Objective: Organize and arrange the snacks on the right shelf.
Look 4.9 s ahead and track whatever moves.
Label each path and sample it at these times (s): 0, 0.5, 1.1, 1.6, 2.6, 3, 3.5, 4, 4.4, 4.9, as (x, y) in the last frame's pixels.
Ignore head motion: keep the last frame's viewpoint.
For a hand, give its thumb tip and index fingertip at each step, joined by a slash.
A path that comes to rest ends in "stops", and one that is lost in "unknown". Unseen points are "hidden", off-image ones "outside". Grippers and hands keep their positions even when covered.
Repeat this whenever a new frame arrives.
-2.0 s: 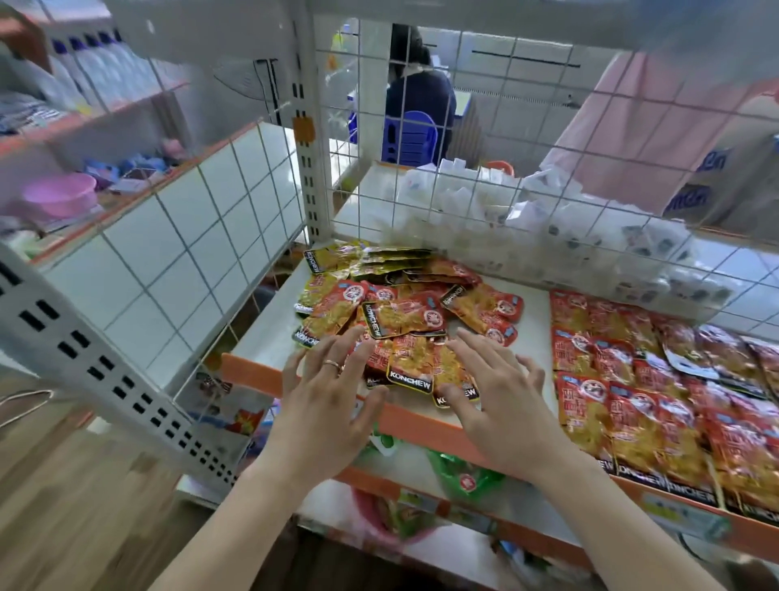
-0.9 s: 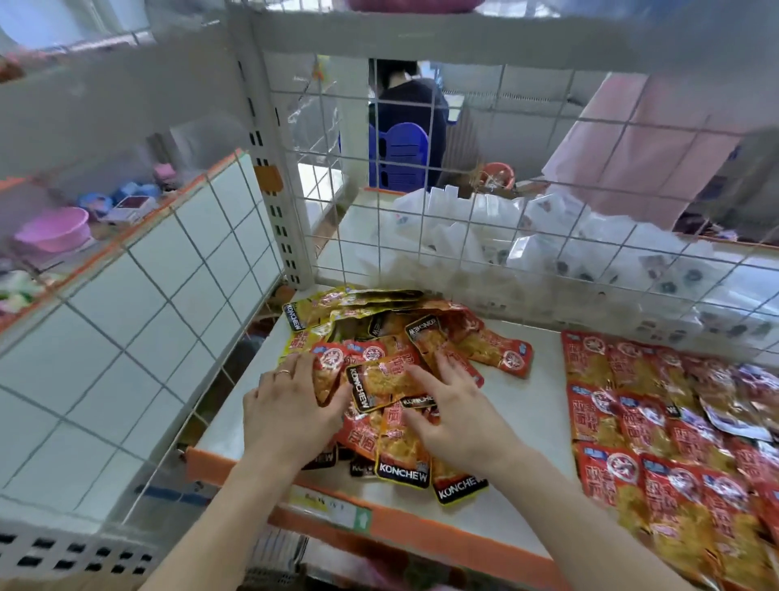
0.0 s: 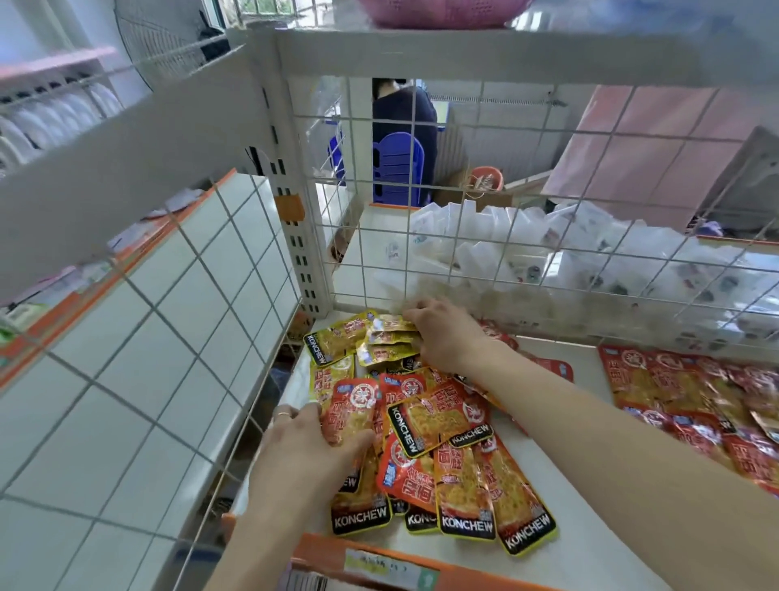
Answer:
red KONCHEW snack packet: (349, 420) (338, 417) (364, 407) (469, 460) (594, 566) (620, 568) (669, 539) (627, 488) (581, 433) (590, 374)
yellow KONCHEW snack packet: (394, 323) (386, 331) (473, 375) (595, 458) outside outside outside outside (754, 504) (773, 473)
left hand: (372, 423)/(321, 405) (346, 435)/(323, 421) (377, 416)/(366, 400) (494, 469)/(486, 462) outside/(631, 581) outside/(658, 575) (737, 570)/(713, 542) (672, 498)/(660, 484) (606, 440)/(592, 421) (613, 369)/(602, 361)
right hand: (424, 337)/(408, 323) (426, 336)/(404, 318) (479, 377)/(476, 362) (621, 461)/(614, 444) outside outside outside outside outside outside

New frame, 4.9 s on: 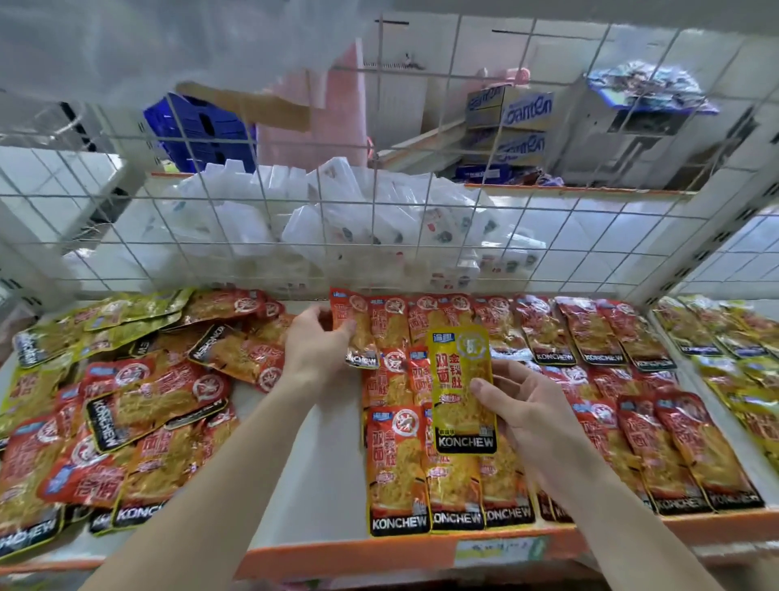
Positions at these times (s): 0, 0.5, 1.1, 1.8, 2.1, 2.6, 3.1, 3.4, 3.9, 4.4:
yellow KONCHEW snack packet: (461, 389) (472, 379) (478, 384) (494, 396) (505, 399) (615, 433) outside outside outside outside
left hand: (355, 318)/(346, 312) (347, 326)/(326, 311) (356, 355)/(351, 324) (358, 351)/(353, 321) (363, 355)/(356, 324) (496, 398)/(476, 353) outside outside outside outside
right hand: (469, 383)/(464, 367) (480, 376)/(475, 360) (486, 382)/(478, 366) (503, 393)/(497, 376) (515, 396)/(509, 377) (617, 427)/(612, 407) outside outside outside outside

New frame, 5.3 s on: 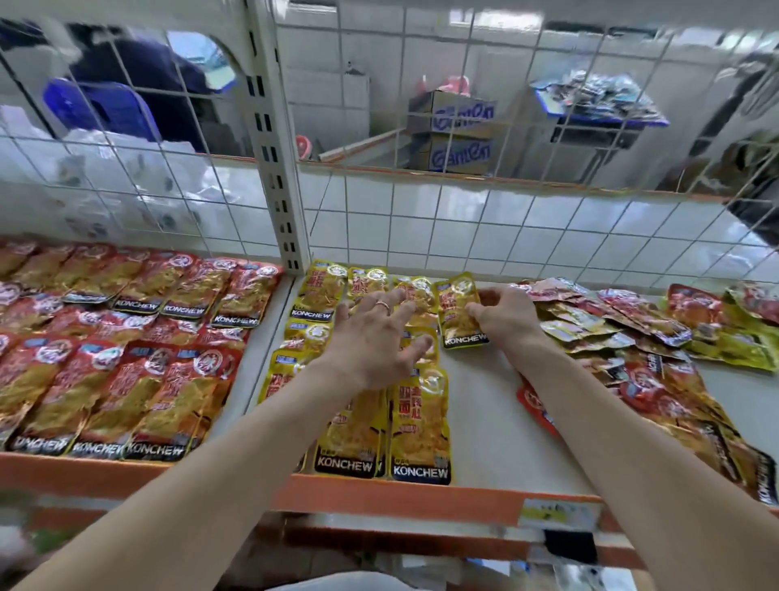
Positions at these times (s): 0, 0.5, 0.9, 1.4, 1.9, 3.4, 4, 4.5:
yellow KONCHEW snack packet: (734, 347) (734, 347) (734, 347) (734, 347) (734, 347) (734, 347) (734, 347) (750, 351)
left hand: (429, 335)/(418, 299) (430, 330)/(422, 310) (433, 324)/(423, 301) (427, 321)/(420, 298) (461, 331)/(455, 281) (727, 484)/(684, 394) outside/(767, 370) (769, 372)/(753, 331)
right hand: (467, 310)/(464, 301) (459, 314)/(460, 299) (447, 322)/(450, 296) (443, 316)/(443, 291) (482, 327)/(486, 292) (741, 447)/(740, 401) outside outside

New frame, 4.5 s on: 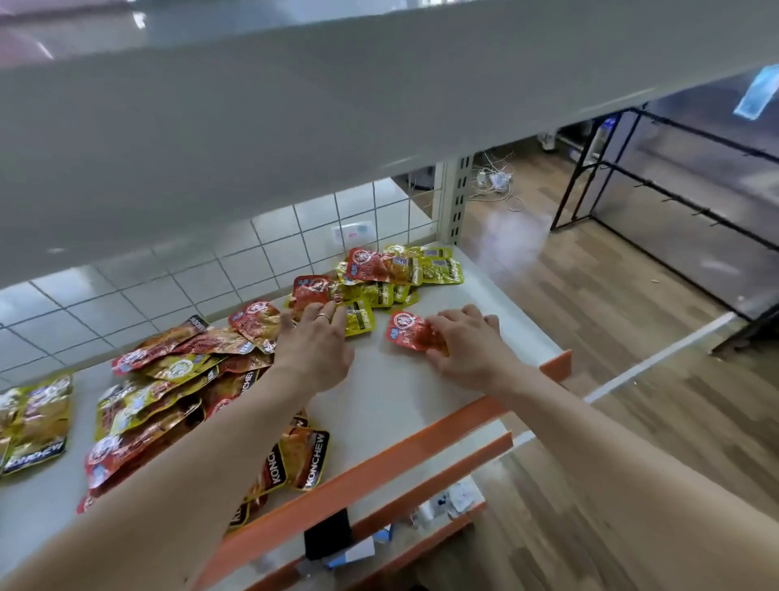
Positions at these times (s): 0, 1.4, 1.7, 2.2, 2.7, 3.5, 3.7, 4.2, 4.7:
red KONCHEW snack packet: (424, 333) (394, 335) (388, 351) (283, 370) (84, 568) outside outside outside outside
yellow KONCHEW snack packet: (352, 319) (383, 383) (401, 383) (372, 380) (159, 482) outside outside outside (53, 479)
left hand: (351, 338)/(343, 303) (370, 352)/(362, 348) (350, 370)/(347, 367) (238, 355)/(235, 338) outside outside outside outside outside
right hand: (429, 344)/(426, 322) (414, 388)/(398, 380) (439, 377)/(411, 372) (377, 400)/(370, 380) (109, 506)/(152, 470) outside outside outside (27, 489)/(31, 477)

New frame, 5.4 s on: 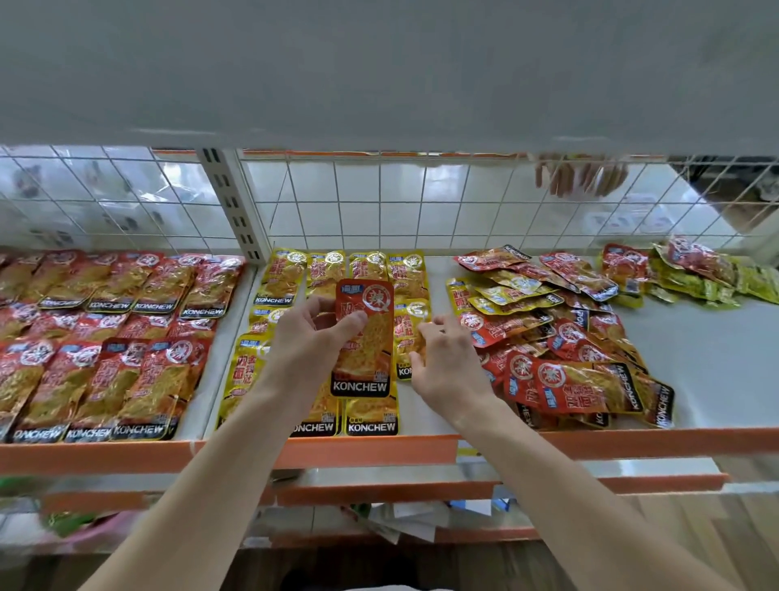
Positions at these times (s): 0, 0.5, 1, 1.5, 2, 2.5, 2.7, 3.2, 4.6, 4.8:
red KONCHEW snack packet: (363, 338) (343, 355) (292, 371) (15, 448) outside outside outside outside outside outside
left hand: (365, 312)/(358, 306) (342, 330)/(336, 323) (289, 342)/(284, 338) (3, 404)/outside outside outside outside outside outside outside
right hand: (409, 352)/(419, 329) (411, 353)/(417, 332) (345, 362)/(347, 321) (87, 449)/(91, 386) outside outside outside outside outside outside

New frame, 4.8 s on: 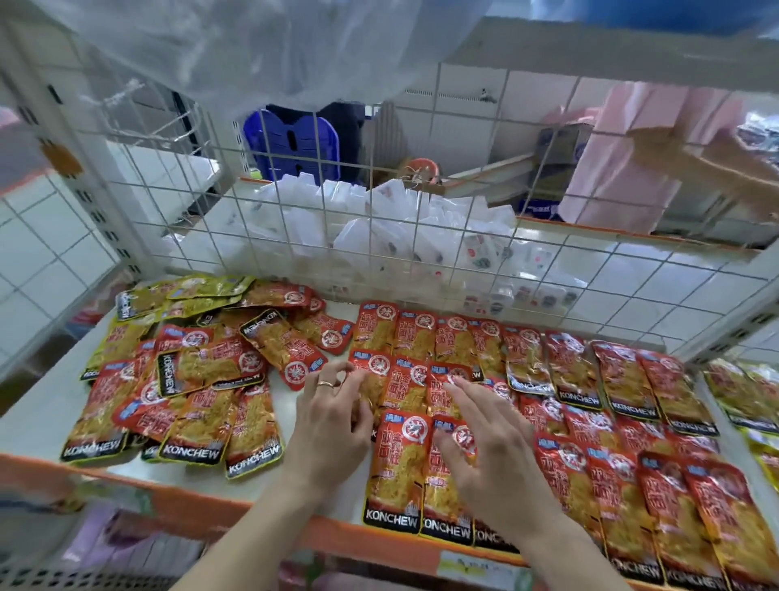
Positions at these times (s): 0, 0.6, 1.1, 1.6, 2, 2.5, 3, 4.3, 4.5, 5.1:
yellow KONCHEW snack packet: (117, 346) (117, 346) (117, 346) (117, 346) (117, 346) (119, 334) (80, 333) (119, 381) (191, 399) (250, 428)
red KONCHEW snack packet: (211, 367) (211, 367) (211, 367) (211, 367) (211, 367) (194, 383) (208, 377) (263, 387) (319, 414) (358, 447)
left hand: (362, 405)/(363, 377) (312, 528)/(295, 476) (192, 474)/(178, 432) (87, 413)/(80, 394) (86, 371)/(76, 367) (123, 329)/(94, 336) (83, 339)/(73, 330) (119, 378)/(110, 363) (193, 391)/(183, 379) (256, 419)/(252, 413)
right hand: (433, 432)/(444, 378) (367, 492)/(349, 435) (258, 465)/(254, 407) (174, 414)/(193, 360) (169, 393)/(193, 342) (161, 394)/(174, 364) (173, 370)/(235, 388) (247, 389)/(238, 381) (308, 414)/(301, 410) (358, 437)/(369, 435)

